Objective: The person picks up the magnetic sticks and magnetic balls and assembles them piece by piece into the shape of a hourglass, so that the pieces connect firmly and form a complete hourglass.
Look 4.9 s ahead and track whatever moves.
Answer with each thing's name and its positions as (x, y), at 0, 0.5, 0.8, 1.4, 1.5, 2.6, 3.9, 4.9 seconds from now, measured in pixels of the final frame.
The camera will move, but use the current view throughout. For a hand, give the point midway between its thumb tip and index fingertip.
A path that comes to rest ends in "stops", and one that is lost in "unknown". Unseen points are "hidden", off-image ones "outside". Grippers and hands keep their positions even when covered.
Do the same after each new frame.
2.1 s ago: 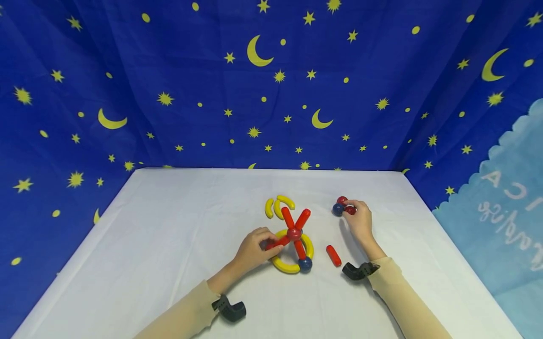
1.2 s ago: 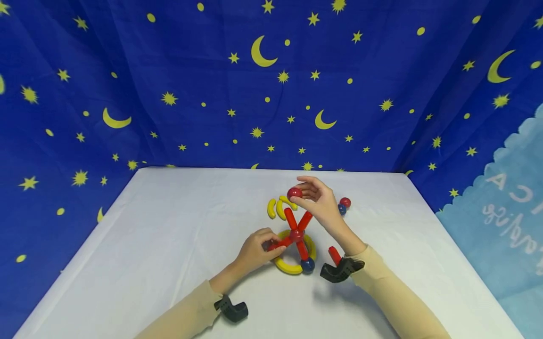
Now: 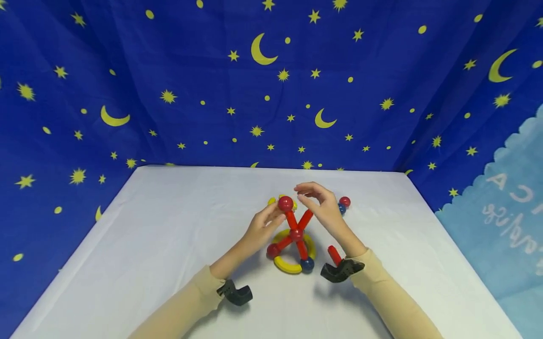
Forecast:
blue magnetic ball: (342, 208) (341, 206) (336, 208) (315, 204) (313, 205) (312, 206) (312, 206) (318, 207)
curved yellow magnetic stick: (294, 204) (294, 204) (294, 204) (294, 204) (294, 204) (291, 200) (304, 182) (295, 195)
right hand: (297, 192) (335, 204) (330, 205) (312, 201) (311, 202) (291, 201) (307, 187) (301, 195)

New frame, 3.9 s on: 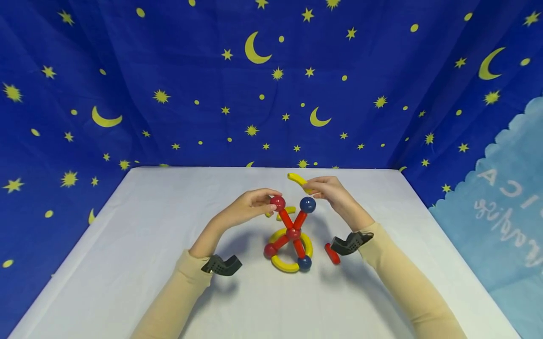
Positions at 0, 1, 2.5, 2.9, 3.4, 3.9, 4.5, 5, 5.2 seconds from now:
red magnetic ball: (277, 202) (276, 203) (272, 221) stops
blue magnetic ball: (308, 204) (314, 206) (295, 199) stops
curved yellow magnetic stick: (300, 181) (291, 194) (278, 201) stops
straight red magnetic stick: (332, 253) (332, 253) (332, 253) (332, 253) (333, 253) (310, 219) (301, 228) stops
left hand: (277, 202) (275, 203) (273, 202) (272, 205) (273, 210) stops
right hand: (302, 186) (297, 194) (285, 190) (318, 219) (325, 245) (308, 215) (295, 224) (330, 192) (333, 194)

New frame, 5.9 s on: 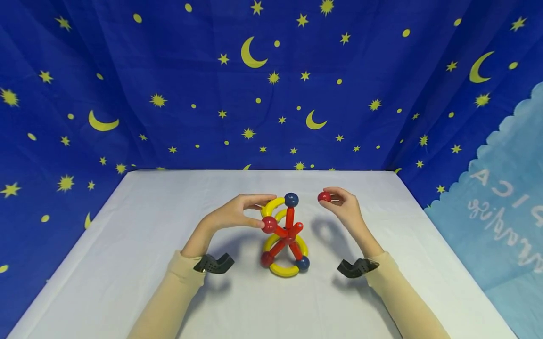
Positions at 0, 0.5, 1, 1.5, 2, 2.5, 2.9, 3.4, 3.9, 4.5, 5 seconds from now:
red magnetic ball: (324, 198) (305, 218) (302, 222) (318, 228) stops
curved yellow magnetic stick: (281, 215) (281, 215) (281, 215) (281, 215) (281, 215) (281, 215) (310, 201) (312, 202) stops
right hand: (320, 197) (300, 218) (296, 222) (304, 208) (288, 208) (285, 214) (306, 201) (308, 197) (306, 202) (304, 203) (282, 197)

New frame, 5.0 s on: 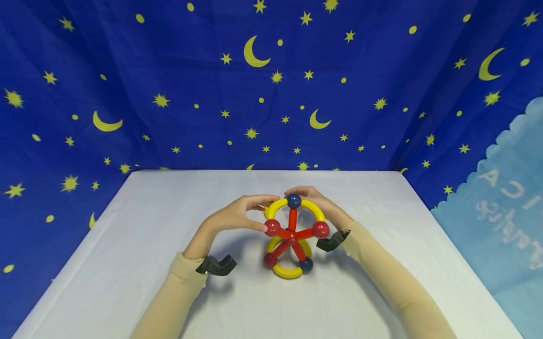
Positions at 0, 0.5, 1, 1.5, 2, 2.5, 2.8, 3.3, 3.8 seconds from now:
curved yellow magnetic stick: hidden hidden (291, 212) (326, 205) (324, 205) (302, 230) (301, 232) (300, 234) (296, 236)
right hand: (285, 198) (271, 213) (297, 213) (324, 208) (331, 213) (309, 236) (303, 235) (298, 237) (293, 239)

